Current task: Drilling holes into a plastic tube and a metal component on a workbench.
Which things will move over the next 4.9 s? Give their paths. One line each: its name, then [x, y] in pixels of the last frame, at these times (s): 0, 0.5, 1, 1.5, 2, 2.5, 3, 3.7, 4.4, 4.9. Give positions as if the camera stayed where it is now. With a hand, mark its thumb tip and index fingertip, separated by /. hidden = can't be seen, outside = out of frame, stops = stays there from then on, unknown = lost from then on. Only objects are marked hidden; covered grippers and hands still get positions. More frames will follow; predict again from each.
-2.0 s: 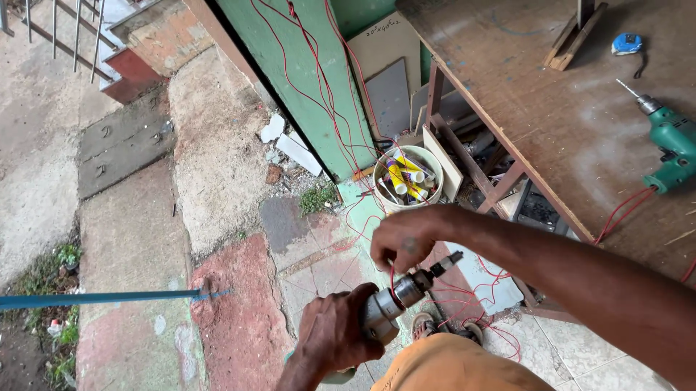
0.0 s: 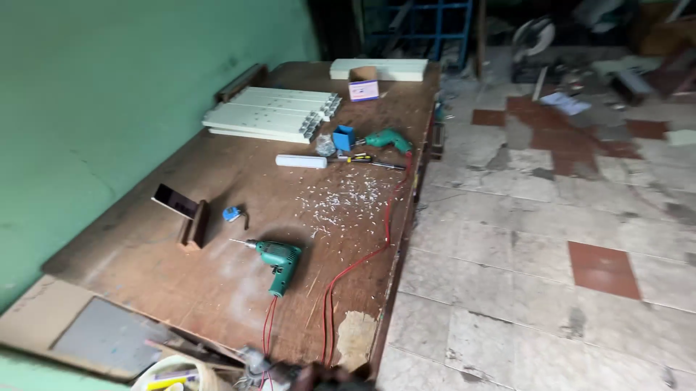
large green and grey electric drill: [288, 377] [393, 299] [335, 233] [291, 247] [287, 224] [297, 219] [301, 248] [317, 217] [366, 216] [394, 216]
white plastic tube: [301, 162] [301, 162] [301, 162] [301, 162] [261, 126] [278, 165] [250, 281] [332, 286] [309, 229] [305, 208]
left hand: [324, 365]/[334, 367] [372, 276]/[374, 278] [328, 220]/[309, 225] [286, 230]/[265, 245] [286, 213]/[257, 211] [258, 212]/[256, 215] [244, 289]/[230, 309] [357, 318]/[342, 325] [327, 273]/[313, 283] [329, 256]/[308, 258]

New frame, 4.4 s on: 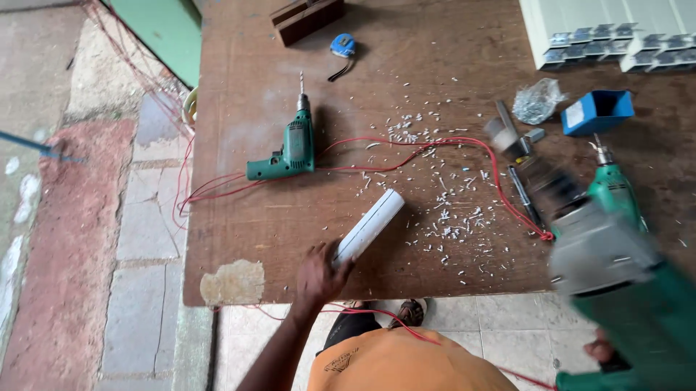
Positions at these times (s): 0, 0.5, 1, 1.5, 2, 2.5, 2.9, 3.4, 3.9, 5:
large green and grey electric drill: [487, 281] [519, 318] [519, 327] [512, 331] [519, 332] [517, 330] [520, 331] [521, 330] [489, 312] [477, 300]
white plastic tube: [365, 230] [376, 232] [377, 226] [380, 232] [376, 228] [381, 234] [383, 234] [380, 235] [380, 234] [382, 228]
left hand: [353, 257]/[339, 239] [374, 255]/[363, 224] [376, 246]/[364, 221] [373, 256]/[372, 217] [375, 250]/[366, 216] [376, 253]/[373, 216] [369, 251]/[375, 216] [369, 260]/[380, 214] stops

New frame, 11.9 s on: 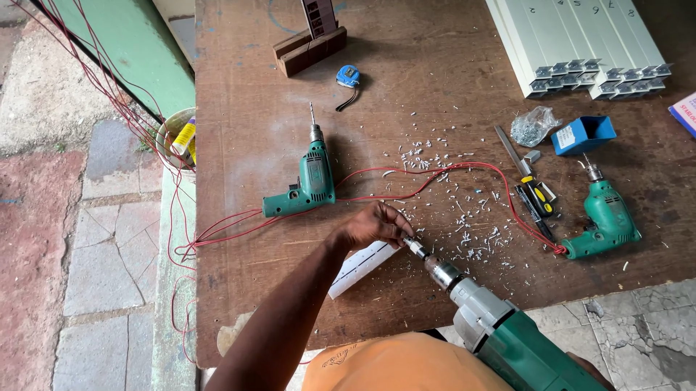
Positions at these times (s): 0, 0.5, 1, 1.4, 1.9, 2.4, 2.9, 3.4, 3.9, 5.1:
large green and grey electric drill: hidden hidden [499, 310] [465, 308] [457, 304] [451, 295] [451, 295] [462, 291] [523, 325] [493, 349]
white plastic tube: [360, 267] [360, 267] [360, 267] [360, 267] [360, 267] [360, 267] [360, 267] [360, 267] [360, 267] [395, 260]
left hand: [400, 234]/[409, 231] [414, 249]/[435, 234] [510, 314]/[503, 273] [487, 308]/[472, 267] [454, 293]/[446, 250] [454, 290]/[441, 254] [460, 287]/[447, 248] [457, 287]/[462, 267] [490, 277]/[498, 270] [386, 289]/[377, 250]

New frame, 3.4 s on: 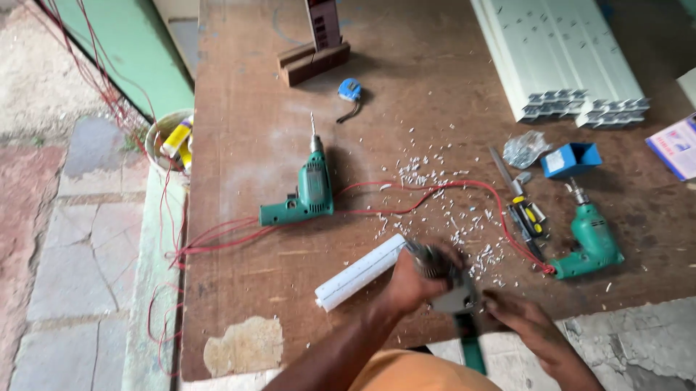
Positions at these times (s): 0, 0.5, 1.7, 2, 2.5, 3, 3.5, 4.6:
large green and grey electric drill: [455, 293] [510, 329] [482, 351] [484, 352] [491, 343] [492, 337] [495, 333] [482, 334]
white plastic tube: [361, 273] [361, 273] [390, 265] [391, 266] stops
left hand: [450, 289]/[455, 270] [480, 279]/[488, 273] [379, 295]/[371, 256] [378, 296]/[372, 256] [379, 297]/[372, 257] [377, 291]/[374, 258] [366, 296]/[373, 256] [381, 289]/[374, 254]
right hand: [492, 305]/[486, 292] [604, 347]/[572, 320] outside/[525, 351] outside/[527, 350] outside/[528, 338] outside/[523, 330] outside/[524, 327] outside/[511, 332]

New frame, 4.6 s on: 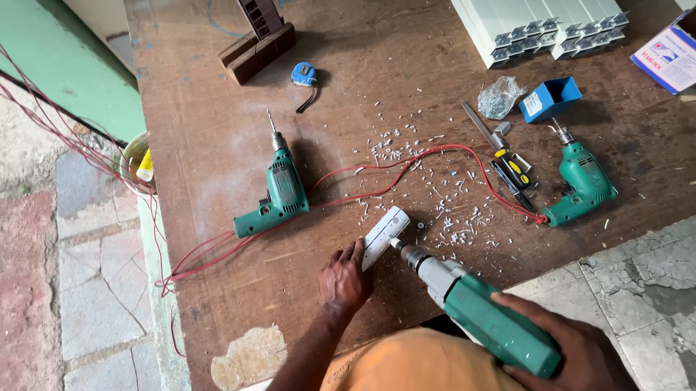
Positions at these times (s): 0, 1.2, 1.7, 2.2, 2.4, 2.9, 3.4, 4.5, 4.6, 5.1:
large green and grey electric drill: [472, 304] [495, 315] [482, 309] [482, 312] [456, 285] [432, 285] [431, 281] [417, 253] [419, 256] [405, 258]
white plastic tube: [376, 247] [361, 242] stops
left hand: [372, 270]/[359, 236] [393, 248]/[385, 236] [446, 250]/[457, 259] [489, 276]/[481, 270] [494, 279]/[476, 269] [467, 290]/[454, 265] [477, 293]/[455, 266] [438, 226]/[419, 215] [440, 213]/[424, 207] [417, 204]/[394, 204]
right hand: [510, 370]/[501, 297] [587, 354]/[574, 325] unknown

